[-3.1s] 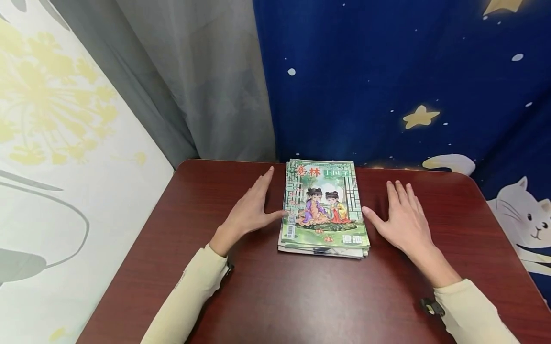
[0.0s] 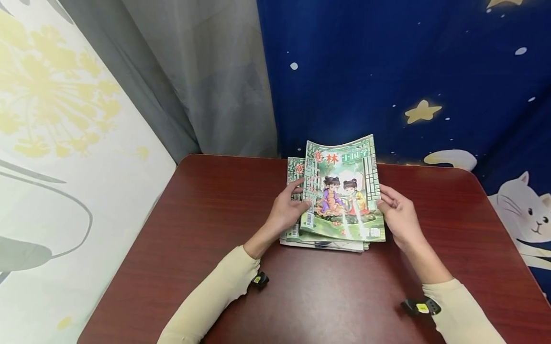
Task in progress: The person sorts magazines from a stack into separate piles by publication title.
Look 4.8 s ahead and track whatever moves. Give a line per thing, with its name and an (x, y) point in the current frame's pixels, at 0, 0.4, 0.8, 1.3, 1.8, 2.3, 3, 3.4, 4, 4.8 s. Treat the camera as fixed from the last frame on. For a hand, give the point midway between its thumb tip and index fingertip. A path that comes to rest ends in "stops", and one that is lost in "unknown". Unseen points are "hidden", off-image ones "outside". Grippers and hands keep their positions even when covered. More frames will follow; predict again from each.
green magazine with two girls on the cover: (343, 193) (367, 195) (391, 195) (407, 198) (407, 204) stops
left hand: (304, 190) (327, 196) (353, 199) (372, 206) (376, 217) (383, 235) (391, 242) (389, 237) (334, 195) (289, 191)
right hand: (372, 192) (401, 195) (428, 196) (446, 197) (445, 201) (450, 207) (438, 217) (417, 205) (374, 211) (355, 208)

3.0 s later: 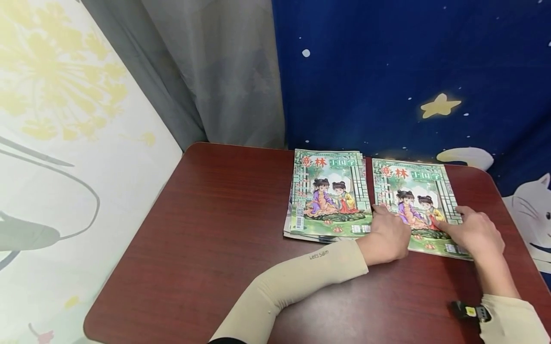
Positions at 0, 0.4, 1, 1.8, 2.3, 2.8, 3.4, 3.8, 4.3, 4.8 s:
green magazine with two girls on the cover: (329, 191) (329, 191) (329, 191) (329, 191) (329, 191) (334, 192) (355, 193) (390, 194) (424, 197) (429, 206)
left hand: (397, 240) (396, 235) (342, 190) (294, 184) (294, 183) (300, 176) (320, 177) (351, 176) (382, 181) (387, 189)
right hand: (449, 217) (428, 204) (382, 209) (363, 204) (362, 206) (364, 207) (388, 210) (426, 210) (468, 214) (468, 222)

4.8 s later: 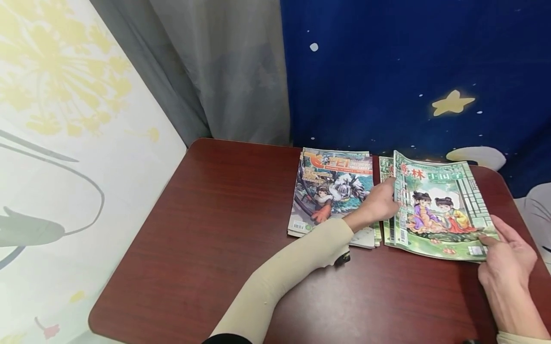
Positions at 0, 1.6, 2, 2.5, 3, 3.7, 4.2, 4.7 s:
left hand: (395, 189) (396, 201) (392, 189) (341, 170) (298, 174) (299, 184) (300, 185) (307, 180)
right hand: (479, 225) (477, 226) (485, 225) (467, 212) (406, 199) (363, 204) (361, 206) (371, 199)

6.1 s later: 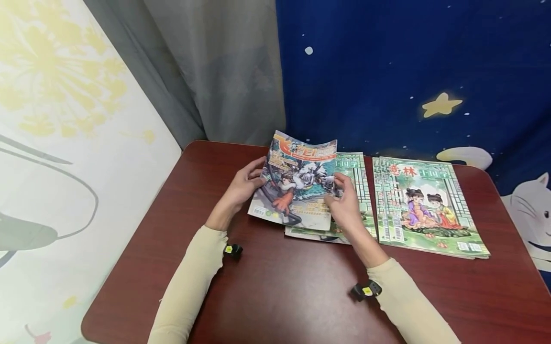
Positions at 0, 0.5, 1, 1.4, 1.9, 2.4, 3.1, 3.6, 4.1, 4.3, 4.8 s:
magazine with orange title and robot cover: (296, 184) (270, 184) (255, 183) stops
left hand: (260, 168) (236, 169) (223, 167) (219, 167) (219, 169) (224, 174) (235, 174) (273, 172) (298, 183) (299, 184) (302, 181)
right hand: (326, 185) (294, 183) (279, 183) (274, 182) (270, 178) (268, 181) (313, 175) (357, 172) (367, 183) (363, 187) (361, 191)

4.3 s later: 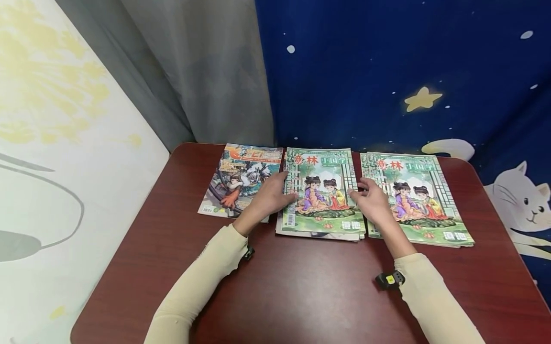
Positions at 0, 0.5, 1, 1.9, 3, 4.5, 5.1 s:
green magazine with two girls on the cover: (320, 188) (321, 188) (327, 190) (351, 188) (422, 198) stops
left hand: (288, 183) (291, 180) (289, 171) (316, 172) (381, 180) (383, 189) (389, 195)
right hand: (351, 183) (349, 186) (353, 186) (380, 183) (452, 199) stops

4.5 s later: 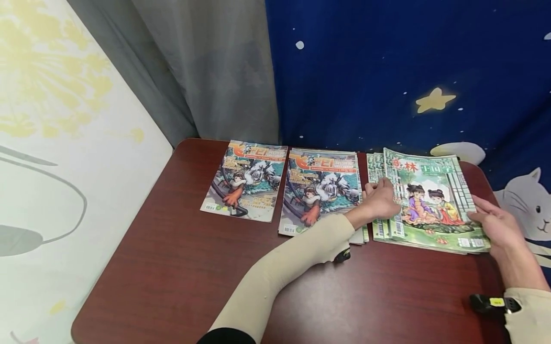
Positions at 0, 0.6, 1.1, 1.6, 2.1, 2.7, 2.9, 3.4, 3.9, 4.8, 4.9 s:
left hand: (390, 191) (395, 198) (402, 201) (376, 206) (339, 186) (285, 172) (280, 170) (284, 182) (285, 181) (291, 180) (291, 178)

